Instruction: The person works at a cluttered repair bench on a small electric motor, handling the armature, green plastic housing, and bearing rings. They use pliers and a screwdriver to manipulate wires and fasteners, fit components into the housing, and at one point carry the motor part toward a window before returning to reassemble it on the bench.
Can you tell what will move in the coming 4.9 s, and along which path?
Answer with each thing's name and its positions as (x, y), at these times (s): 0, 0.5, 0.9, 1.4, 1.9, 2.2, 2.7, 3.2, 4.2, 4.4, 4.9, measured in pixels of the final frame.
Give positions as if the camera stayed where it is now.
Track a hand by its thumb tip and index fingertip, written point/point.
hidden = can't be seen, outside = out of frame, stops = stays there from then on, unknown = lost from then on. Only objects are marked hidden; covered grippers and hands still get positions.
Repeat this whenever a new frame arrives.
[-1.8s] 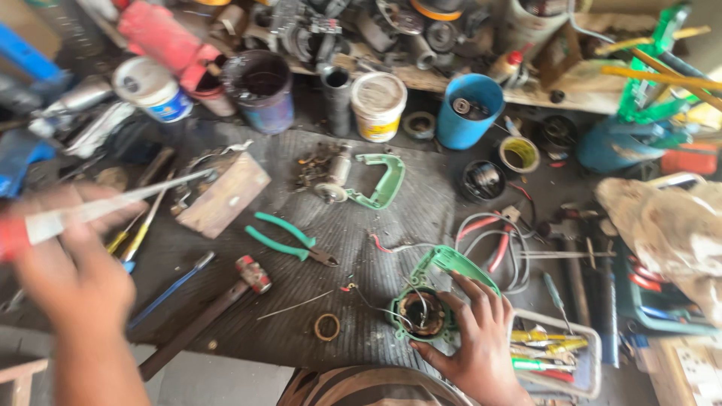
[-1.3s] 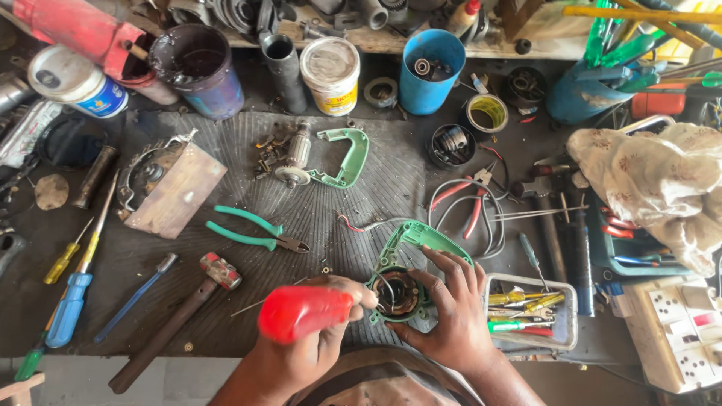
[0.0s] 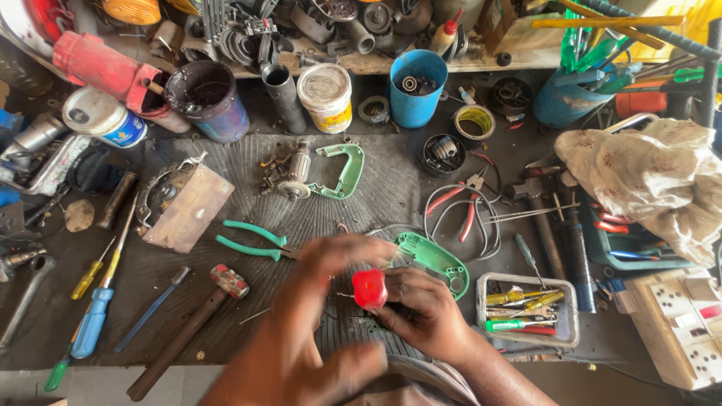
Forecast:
long red-handled screwdriver: (370, 290) (394, 332) (335, 292) (355, 313) (377, 336) (376, 319) (395, 324) (381, 326) (357, 331) (344, 310) (387, 276)
green plastic motor housing with stator: (420, 274) (411, 256) (420, 283) (409, 295) (426, 280) (431, 274) (421, 278) (416, 279) (413, 279) (413, 278) (423, 281)
left hand: (394, 328)/(400, 285) (437, 371)/(433, 338) (332, 299)/(357, 304) (268, 316)/(301, 334) (357, 328)/(387, 338) (406, 347)/(393, 300) (413, 346)/(413, 300) (391, 309)/(402, 310) (382, 331)/(378, 323) (381, 309)/(382, 314) (399, 294)/(401, 291)
right hand: (378, 316)/(377, 298) (395, 321)/(399, 266) (380, 325)/(415, 269) (369, 324)/(402, 280) (382, 333)/(394, 293) (392, 323)/(398, 284) (386, 323)/(395, 284) (377, 335)/(395, 287) (396, 341)/(392, 314) (405, 346)/(402, 335) (397, 343)/(404, 310)

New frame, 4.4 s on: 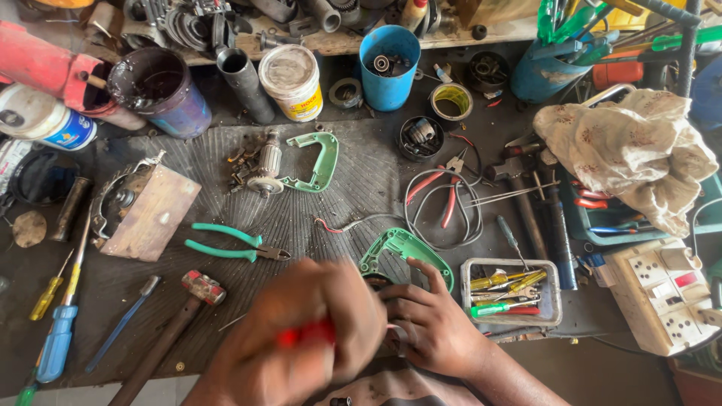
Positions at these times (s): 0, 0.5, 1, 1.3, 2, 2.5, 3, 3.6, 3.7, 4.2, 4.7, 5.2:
long red-handled screwdriver: (310, 334) (357, 292) (346, 277) (305, 355) (343, 319) (348, 323) (337, 342) (300, 345) (293, 353) (304, 316) hidden hidden
green plastic motor housing with stator: (395, 271) (405, 273) (390, 283) (382, 284) (377, 288) (380, 289) (377, 290) (372, 294) (368, 296) (378, 288) stops
left hand: (350, 332)/(355, 332) (367, 320)/(375, 303) (373, 294)/(374, 295) (308, 322)/(328, 308) (308, 347)/(317, 354) (349, 360)/(352, 369) (319, 364)/(316, 376) (262, 354)/(257, 373) (261, 360)/(256, 377) (218, 352)/(212, 353) outside/(287, 367) (344, 352)/(329, 360)
right hand: (390, 342)/(387, 331) (382, 338)/(387, 304) (375, 327)/(392, 272) (382, 331)/(392, 277) (385, 329)/(388, 280) (389, 334)/(390, 280) (390, 333)/(389, 281) (381, 336)/(385, 287) (371, 338)/(380, 287) (385, 332)/(387, 284) (393, 328)/(389, 277) (396, 329)/(389, 276)

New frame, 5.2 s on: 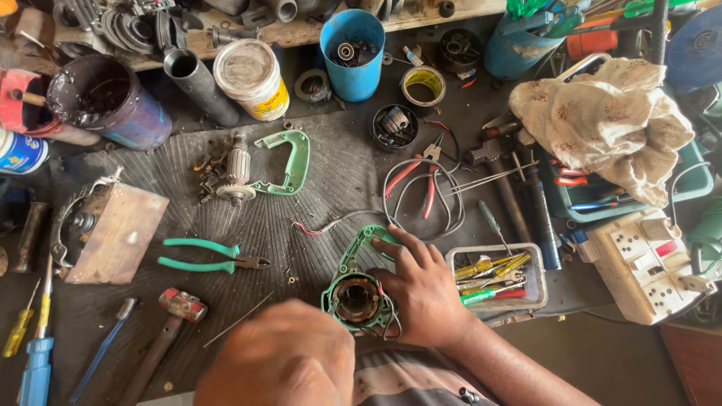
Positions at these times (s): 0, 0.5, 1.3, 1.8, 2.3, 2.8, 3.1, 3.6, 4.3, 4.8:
long red-handled screwdriver: hidden hidden hidden (367, 328) (383, 330) (367, 328) (360, 328) (370, 342) (376, 338) (353, 396)
green plastic motor housing with stator: (362, 284) (363, 286) (364, 286) (369, 286) (370, 285) (367, 285) (365, 284) (364, 285) (365, 284) (370, 262)
left hand: (313, 377)/(303, 381) (342, 365)/(338, 377) (190, 391)/(225, 392) outside outside outside outside/(338, 403) outside outside outside/(378, 375)
right hand: (382, 327)/(370, 275) (380, 327)/(371, 277) (378, 328)/(373, 276) (384, 323)/(372, 275) (385, 324)/(373, 277) (381, 333)/(372, 276) (371, 338)/(375, 275) (374, 337)/(374, 276) (373, 337)/(374, 277) (375, 323)/(376, 273)

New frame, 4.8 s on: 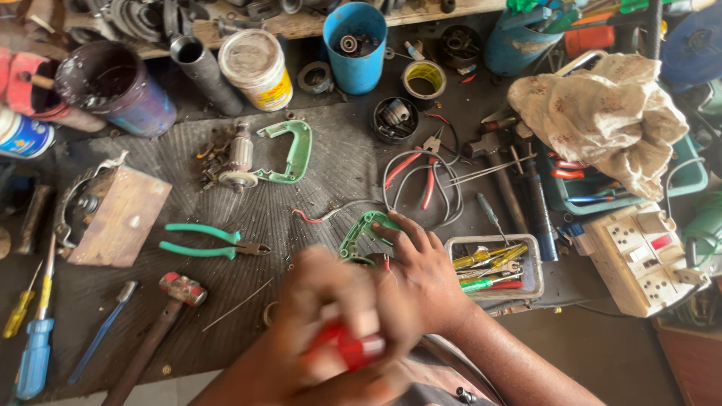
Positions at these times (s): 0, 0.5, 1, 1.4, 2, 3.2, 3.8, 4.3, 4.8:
long red-handled screwdriver: (344, 342) (428, 306) (429, 292) (417, 276) (402, 256) hidden hidden hidden (421, 255)
green plastic motor housing with stator: (367, 248) (356, 252) (356, 246) (358, 241) (351, 255) (358, 247) (369, 225) (363, 220) (380, 266)
left hand: (400, 376)/(369, 326) (503, 366)/(487, 296) (484, 351)/(473, 300) (455, 321)/(463, 303) (437, 266)/(443, 255) (475, 234)/(475, 219) unknown
right hand: (371, 308)/(372, 258) (381, 291)/(390, 247) (392, 261)/(394, 226) (394, 247)/(389, 216) (396, 236)/(391, 213) (391, 227)/(378, 207) (388, 223)/(382, 200) (381, 242)/(378, 201) (525, 275)/(438, 216)

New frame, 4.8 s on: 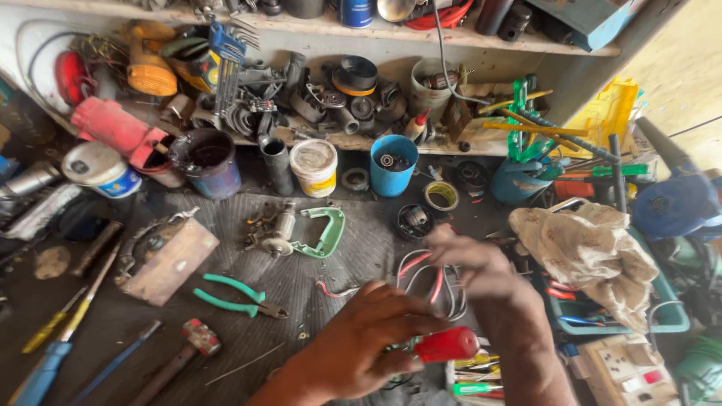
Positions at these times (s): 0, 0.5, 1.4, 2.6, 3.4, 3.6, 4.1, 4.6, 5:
long red-handled screwdriver: (429, 347) (456, 344) (495, 377) (271, 338) stops
green plastic motor housing with stator: (400, 344) (384, 336) (390, 348) (381, 352) (388, 349) (386, 348) (384, 345) (385, 345) (390, 348)
left hand: (421, 379)/(435, 322) (380, 394)/(393, 326) (390, 398)/(396, 316) (315, 392)/(319, 370) outside/(380, 393) outside/(380, 390) outside/(381, 386) outside/(384, 380) outside/(388, 379)
right hand: (516, 358)/(455, 306) (536, 365)/(485, 381) (457, 376)/(476, 348) (398, 402)/(394, 378) (415, 390)/(413, 373) (409, 382)/(411, 368) (412, 379)/(414, 367) (412, 400)/(418, 391) (420, 391)/(428, 387)

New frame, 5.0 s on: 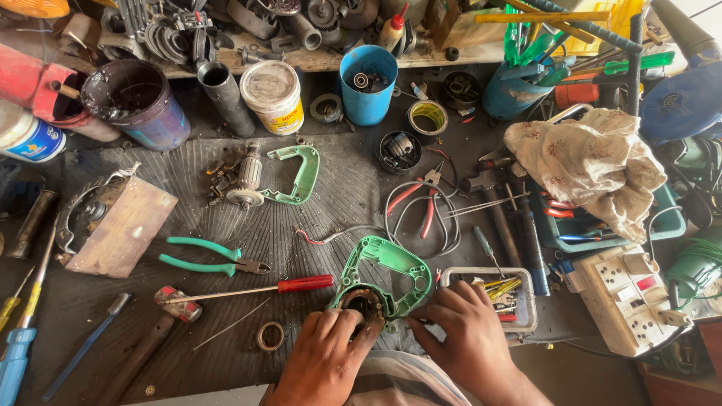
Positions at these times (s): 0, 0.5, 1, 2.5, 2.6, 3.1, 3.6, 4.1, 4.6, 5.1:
green plastic motor housing with stator: (377, 286) (376, 289) (377, 292) (390, 287) (390, 287) (390, 290) (387, 293) (385, 298) (382, 305) (384, 297)
left hand: (365, 354)/(378, 317) (361, 350)/(378, 320) (367, 357)/(376, 330) (401, 313)/(403, 250) (402, 314)/(404, 251) (401, 318)/(401, 254) (401, 314)/(400, 252) (402, 316)/(403, 260) (368, 317)/(382, 276) (382, 326)/(392, 264)
right hand: (412, 325)/(420, 320) (408, 315)/(413, 306) (417, 326)/(431, 309) (408, 306)/(416, 271) (407, 306)/(417, 273) (412, 312)/(413, 275) (407, 314)/(410, 270) (410, 313)/(412, 272) (409, 312)/(404, 275) (407, 307)/(407, 265)

